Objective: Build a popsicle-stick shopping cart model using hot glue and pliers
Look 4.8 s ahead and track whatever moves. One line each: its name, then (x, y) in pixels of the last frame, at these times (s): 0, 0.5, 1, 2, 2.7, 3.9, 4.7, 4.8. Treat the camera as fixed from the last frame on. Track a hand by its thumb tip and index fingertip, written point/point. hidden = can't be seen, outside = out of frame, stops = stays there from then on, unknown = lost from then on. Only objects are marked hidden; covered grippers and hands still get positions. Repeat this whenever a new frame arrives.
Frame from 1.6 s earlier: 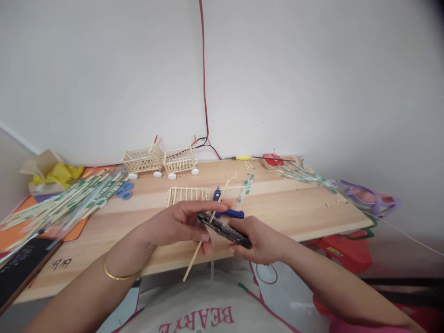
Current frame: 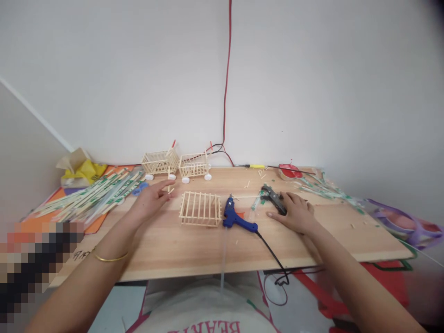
short wooden stick: (169, 190) (182, 194) (202, 193) (201, 196) stops
left hand: (176, 195)/(176, 182) (182, 197)/(181, 179) (192, 193)/(194, 194) (186, 195)/(187, 199) stops
right hand: (269, 210)/(280, 193) (243, 192)/(240, 188) (216, 194)/(217, 198) (219, 199)/(215, 200) stops

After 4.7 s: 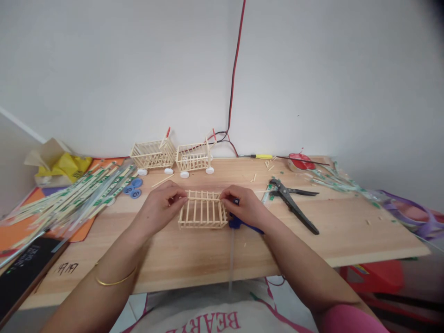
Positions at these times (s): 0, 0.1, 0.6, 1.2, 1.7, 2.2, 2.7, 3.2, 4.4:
blue hot glue gun: (235, 220) (235, 220) (235, 220) (235, 220) (235, 220) (235, 220) (240, 213) (268, 207) (239, 203)
short wooden stick: (203, 198) (203, 198) (204, 198) (203, 199) (207, 195) (206, 194) (185, 186) (194, 202) (191, 205)
left hand: (186, 198)/(187, 200) (186, 198)/(187, 200) (186, 198)/(187, 200) (186, 197)/(186, 200) (185, 194)/(190, 186) (194, 200)/(198, 198) (181, 192)/(185, 190) (195, 207)/(197, 205) (194, 208)/(196, 205)
right hand: (227, 202)/(221, 203) (227, 202)/(221, 203) (227, 202)/(222, 204) (226, 203)/(222, 204) (231, 197)/(227, 200) (242, 193)/(238, 191) (249, 224)/(244, 216) (256, 220)/(250, 215) (224, 216)/(238, 216)

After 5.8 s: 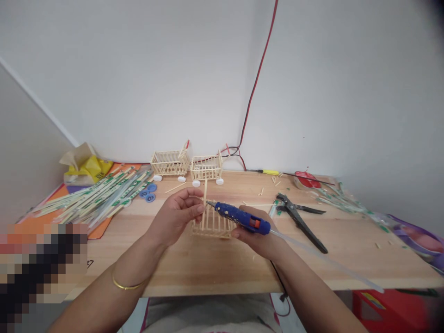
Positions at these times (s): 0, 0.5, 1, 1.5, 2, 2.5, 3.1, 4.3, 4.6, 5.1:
blue hot glue gun: (241, 217) (242, 229) (237, 230) (261, 214) hidden hidden hidden (260, 220) stops
short wooden stick: (205, 203) (199, 201) (199, 201) (205, 193) (220, 202) (216, 201) (211, 200) (212, 205) (212, 205) (217, 206)
left hand: (205, 208)/(202, 198) (201, 201)/(199, 196) (200, 200)/(198, 196) (203, 203)/(202, 198) (211, 205)/(217, 194) (213, 207)/(222, 202) (198, 196)/(199, 196) (201, 204)/(202, 206) stops
right hand: (229, 230)/(244, 230) (228, 244)/(244, 240) (226, 246)/(245, 241) (264, 223)/(265, 214) (241, 202)/(234, 203) (228, 203)/(229, 207) (227, 205)/(227, 207) (227, 207)/(226, 209) (227, 208)/(226, 210) (239, 206)/(238, 207)

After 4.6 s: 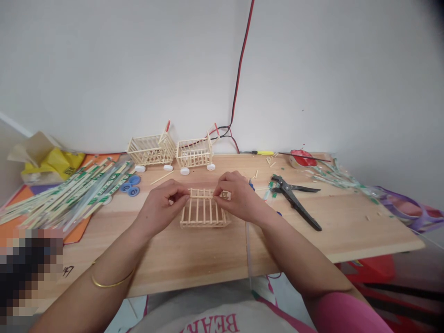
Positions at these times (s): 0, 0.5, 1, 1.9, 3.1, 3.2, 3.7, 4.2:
short wooden stick: (161, 178) (161, 178) (161, 178) (161, 178) (161, 178) (161, 178) (164, 180) (211, 200)
left hand: (188, 196)/(190, 198) (188, 196)/(189, 197) (188, 196)/(189, 197) (187, 195)/(190, 192) (132, 166)/(139, 185) (113, 161)/(124, 181) (157, 184)/(156, 189) (194, 204)/(195, 204)
right hand: (218, 197)/(217, 200) (232, 193)/(230, 195) (230, 197)/(229, 200) (230, 197)/(229, 200) (237, 177)/(237, 179) (238, 174)/(237, 177) (236, 173)/(236, 177) (230, 204)/(228, 200)

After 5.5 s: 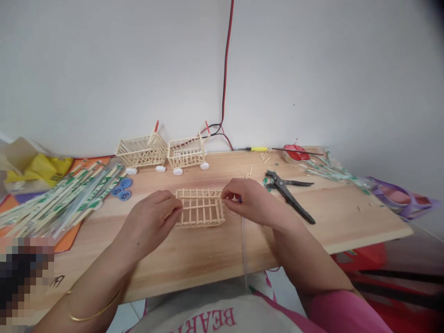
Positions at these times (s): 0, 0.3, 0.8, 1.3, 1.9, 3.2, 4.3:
short wooden stick: (201, 206) (201, 206) (154, 180) (154, 186) hidden (162, 163) (191, 159)
long wooden stick: hidden hidden hidden hidden hidden (240, 173) (186, 144)
left hand: (182, 210)/(182, 213) (181, 209)/(182, 210) (144, 187)/(145, 191) (140, 189)/(138, 196) (108, 186)/(95, 192) (162, 180)/(162, 176) (199, 163)/(202, 164)
right hand: (228, 200)/(224, 203) (224, 203)/(221, 207) (220, 195)/(218, 198) (228, 182)/(228, 185) (273, 150)/(269, 153) (255, 151)/(248, 156) (204, 181)/(195, 154)

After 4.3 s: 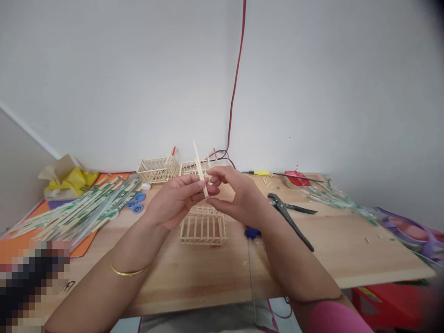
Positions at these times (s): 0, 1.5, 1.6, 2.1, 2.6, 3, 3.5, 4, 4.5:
black cutting pliers: (289, 216) (289, 216) (289, 216) (289, 216) (289, 216) (289, 216) (287, 214) (298, 196) (251, 228)
short wooden stick: (202, 179) (205, 184) (206, 184) (204, 179) (226, 187) (221, 193) (189, 186) (210, 205) (224, 209)
long wooden stick: (200, 168) (201, 174) (203, 174) (202, 167) (228, 181) (225, 186) (188, 170) (215, 197) (231, 206)
left hand: (208, 183)/(210, 184) (211, 188)/(210, 194) (212, 191)/(212, 195) (213, 190)/(214, 198) (222, 203)/(225, 210) (226, 203)/(227, 210) (196, 192)/(199, 195) (212, 220)/(215, 224) (213, 222)/(222, 218)
right hand: (212, 198)/(206, 176) (218, 205)/(218, 200) (218, 203)/(217, 202) (214, 205)/(216, 208) (222, 189)/(226, 197) (235, 192)/(231, 185) (288, 226)/(296, 202) (302, 221)/(297, 197) (258, 258)/(254, 227)

